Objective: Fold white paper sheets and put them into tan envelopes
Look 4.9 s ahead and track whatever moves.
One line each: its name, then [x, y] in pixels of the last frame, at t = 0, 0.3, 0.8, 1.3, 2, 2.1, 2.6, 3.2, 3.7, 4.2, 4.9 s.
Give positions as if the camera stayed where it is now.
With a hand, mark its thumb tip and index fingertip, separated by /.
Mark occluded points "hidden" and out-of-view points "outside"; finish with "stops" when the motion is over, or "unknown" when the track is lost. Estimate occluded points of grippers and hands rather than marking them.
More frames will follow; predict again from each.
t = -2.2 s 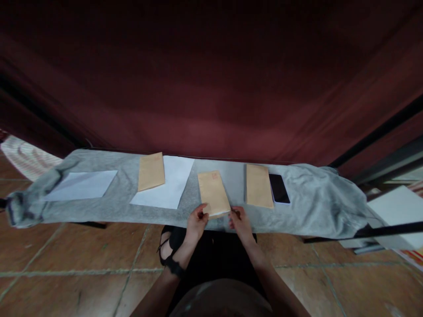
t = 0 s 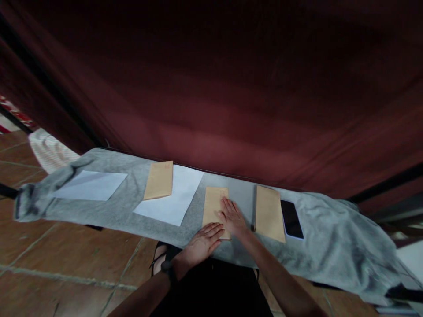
left hand: [219, 244]/[225, 234] [216, 242]/[224, 237] [215, 243]/[221, 240] [215, 242]/[221, 238] [216, 242]/[220, 240] [218, 240]/[221, 238] [228, 209]/[230, 199] [220, 226]/[226, 220] [210, 234]/[213, 233] [217, 253]/[220, 235] [227, 233]/[230, 219]
right hand: [221, 214]/[220, 201] [224, 233]/[222, 218] [231, 221]/[229, 209] [226, 204]/[227, 195] [223, 247]/[221, 230] [225, 247]/[221, 232] [225, 244]/[220, 233] [226, 242]/[221, 233] [227, 240]/[221, 232] [218, 255]/[214, 240] [222, 256]/[218, 243]

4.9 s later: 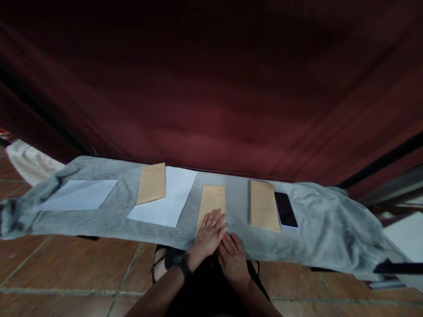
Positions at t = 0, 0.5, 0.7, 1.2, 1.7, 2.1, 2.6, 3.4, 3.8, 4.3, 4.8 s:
tan envelope: [211, 210] [212, 210] [213, 210] [212, 209] [212, 210] [213, 203] [218, 203] [215, 206] stops
left hand: [224, 230]/[225, 216] [228, 205]/[226, 194] [225, 209]/[224, 197] [209, 228]/[209, 214] [204, 228]/[199, 211] [212, 217]/[206, 207] [222, 227]/[217, 218] [223, 212]/[223, 202] [226, 199]/[224, 188] [225, 196]/[226, 188] [225, 208]/[228, 199]
right hand: [219, 252]/[215, 240] [221, 250]/[214, 236] [220, 252]/[214, 236] [211, 253]/[211, 234] [211, 246]/[211, 234] [225, 231]/[220, 223] [224, 227]/[220, 228] [216, 243]/[215, 230] stops

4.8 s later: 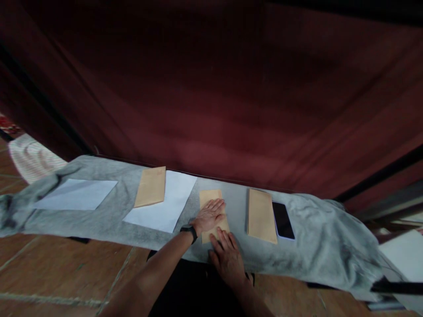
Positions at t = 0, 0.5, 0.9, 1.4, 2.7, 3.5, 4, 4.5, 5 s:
left hand: [223, 216]/[226, 206] [218, 243]/[222, 228] [204, 245]/[216, 237] [211, 249]/[217, 239] [222, 264]/[225, 243] [222, 269]/[225, 244] [222, 271]/[225, 242] [219, 273]/[221, 244] [209, 272]/[211, 244]
right hand: [212, 252]/[211, 237] [217, 255]/[214, 242] [224, 249]/[221, 236] [224, 240]/[219, 234] [213, 215]/[211, 203] [223, 250]/[222, 233] [226, 257]/[224, 240] [227, 257]/[223, 240] [224, 258]/[220, 242]

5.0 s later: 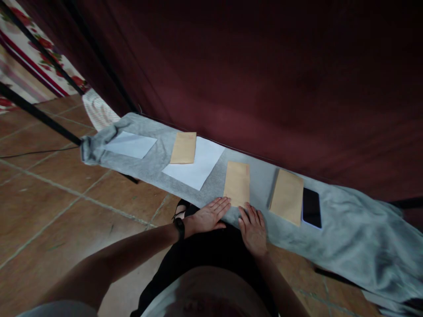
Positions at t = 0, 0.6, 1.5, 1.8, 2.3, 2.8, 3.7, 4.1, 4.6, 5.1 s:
left hand: [227, 227]/[232, 207] [237, 221]/[240, 202] [245, 193]/[245, 180] [249, 182]/[248, 170] [252, 185]/[253, 176] [246, 206]/[252, 198] [237, 220]/[243, 207] [237, 222]/[242, 208] [239, 224]/[244, 209] [237, 225]/[242, 211]
right hand: [242, 221]/[240, 208] [240, 219]/[239, 207] [241, 217]/[239, 205] [241, 216]/[239, 204] [240, 216]/[239, 204] [247, 218]/[242, 207] [241, 201]/[240, 190] [243, 180]/[247, 172] [242, 190]/[245, 181] [240, 210]/[241, 197]

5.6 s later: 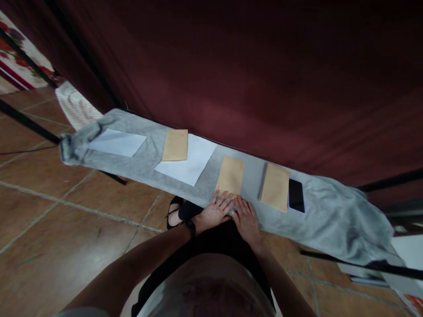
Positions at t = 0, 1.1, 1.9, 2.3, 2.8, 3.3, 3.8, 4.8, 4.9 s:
tan envelope: [229, 178] [230, 178] [230, 177] [230, 177] [230, 178] [238, 168] [237, 176] [231, 174] [232, 174]
left hand: [231, 218]/[236, 202] [236, 206]/[237, 193] [245, 179]/[243, 170] [233, 192]/[238, 184] [221, 193]/[220, 183] [231, 184]/[227, 172] [235, 194]/[229, 181] [227, 194]/[232, 187] [235, 203]/[237, 193]
right hand: [233, 214]/[235, 201] [233, 212]/[232, 202] [232, 211]/[232, 200] [232, 211]/[232, 200] [232, 209]/[232, 200] [240, 193]/[237, 189] [242, 193]/[237, 197] [239, 205]/[239, 194] [240, 206]/[239, 194]

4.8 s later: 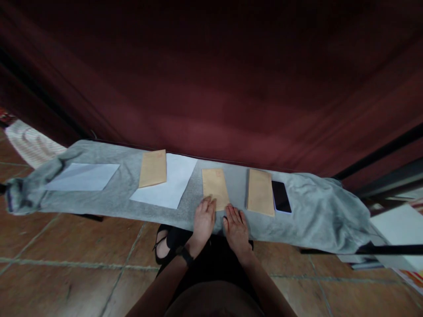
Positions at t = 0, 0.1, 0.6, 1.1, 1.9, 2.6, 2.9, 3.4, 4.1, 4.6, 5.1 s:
tan envelope: [215, 188] [215, 188] [215, 188] [216, 188] [215, 188] [215, 189] [214, 190] [213, 191] [213, 191] [213, 189] [259, 179]
left hand: [213, 210]/[218, 202] [223, 219]/[224, 207] [224, 224]/[226, 210] [219, 223]/[223, 208] [222, 203]/[221, 192] [226, 191]/[226, 182] [226, 208]/[230, 199] [222, 233]/[224, 212] [210, 223]/[208, 209] [208, 207]/[206, 192] [228, 210]/[229, 204]
right hand: [227, 220]/[226, 208] [228, 221]/[226, 208] [231, 218]/[228, 208] [223, 221]/[222, 209] [225, 220]/[227, 208] [225, 221]/[226, 209] [226, 222]/[226, 210] [225, 224]/[227, 210] [224, 223]/[222, 213] [218, 214]/[218, 206] [258, 201]/[254, 208]

